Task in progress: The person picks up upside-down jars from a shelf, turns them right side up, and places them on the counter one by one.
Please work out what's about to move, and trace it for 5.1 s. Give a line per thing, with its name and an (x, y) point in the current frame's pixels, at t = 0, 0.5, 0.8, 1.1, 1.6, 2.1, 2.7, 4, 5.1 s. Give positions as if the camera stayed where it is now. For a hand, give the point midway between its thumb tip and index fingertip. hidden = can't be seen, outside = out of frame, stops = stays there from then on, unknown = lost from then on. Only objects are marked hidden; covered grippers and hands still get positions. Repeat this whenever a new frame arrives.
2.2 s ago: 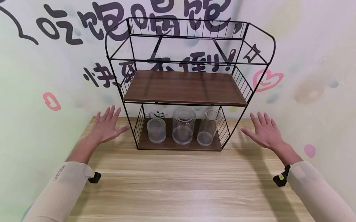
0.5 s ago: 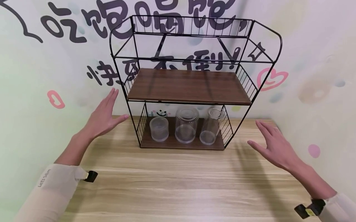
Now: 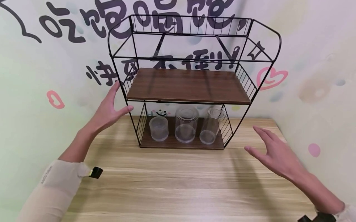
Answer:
tall narrow clear jar: (211, 126) (211, 126) (211, 126) (211, 126) (211, 126) (211, 126) (210, 131) (198, 138) (194, 133)
left hand: (126, 93) (131, 85) (135, 84) (137, 85) (137, 85) (137, 84) (136, 85) (126, 110) (170, 138)
right hand: (248, 136) (232, 132) (221, 125) (216, 120) (213, 115) (212, 114) (212, 120) (214, 131) (219, 127)

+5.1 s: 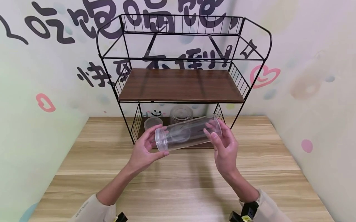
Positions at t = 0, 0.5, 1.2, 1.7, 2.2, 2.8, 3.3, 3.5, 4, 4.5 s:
tall narrow clear jar: (188, 133) (184, 136) (167, 138) (153, 140) (141, 146) (127, 148) (122, 148) stops
left hand: (164, 139) (159, 140) (145, 138) (137, 137) (130, 140) (123, 140) (120, 139) (122, 139) (125, 136) (141, 131)
right hand: (212, 127) (210, 131) (245, 112) (245, 95) (239, 87) (234, 88) stops

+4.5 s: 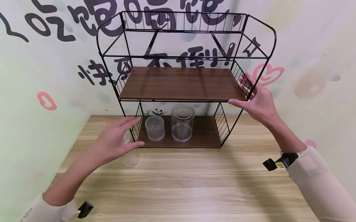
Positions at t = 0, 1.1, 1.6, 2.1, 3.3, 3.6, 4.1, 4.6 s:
short frosted plastic jar: (155, 128) (155, 128) (156, 128) (156, 128) (166, 140) (172, 143) (181, 142) (193, 141)
left hand: (141, 131) (161, 122) (158, 121) (157, 123) (166, 135) (172, 136) (177, 135) (183, 135)
right hand: (237, 87) (236, 88) (236, 88) (236, 87) (237, 88) (240, 92) (245, 113) (228, 136)

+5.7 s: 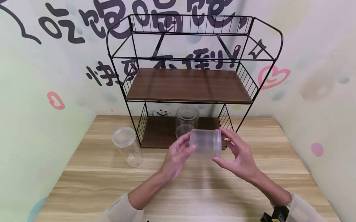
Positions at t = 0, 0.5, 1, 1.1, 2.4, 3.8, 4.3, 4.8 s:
short frosted plastic jar: (205, 144) (212, 146) (225, 149) (227, 150) (245, 157) (238, 162) stops
left hand: (193, 139) (186, 139) (161, 127) (153, 122) (131, 83) (136, 84) stops
right hand: (216, 144) (221, 145) (229, 147) (231, 149) (247, 153) (231, 151) (211, 138) (197, 122)

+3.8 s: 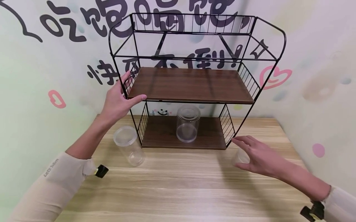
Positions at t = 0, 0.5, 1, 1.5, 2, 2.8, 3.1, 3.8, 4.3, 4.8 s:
large wide clear jar: (188, 124) (188, 124) (188, 124) (188, 124) (187, 125) (188, 129) (188, 132) (193, 138) (196, 141) (198, 136)
right hand: (232, 151) (212, 138) (198, 122) (190, 115) (184, 116) (185, 121) (186, 125) (195, 133) (205, 135) (217, 129)

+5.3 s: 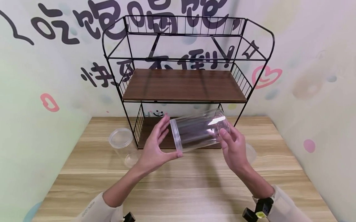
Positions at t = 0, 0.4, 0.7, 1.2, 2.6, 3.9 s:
large wide clear jar: (200, 131) (198, 131) (197, 133) (191, 135) (178, 152) (179, 157)
left hand: (174, 134) (177, 135) (176, 135) (171, 136) (173, 146) (180, 151)
right hand: (218, 124) (216, 126) (215, 129) (226, 125) (241, 92) (239, 91)

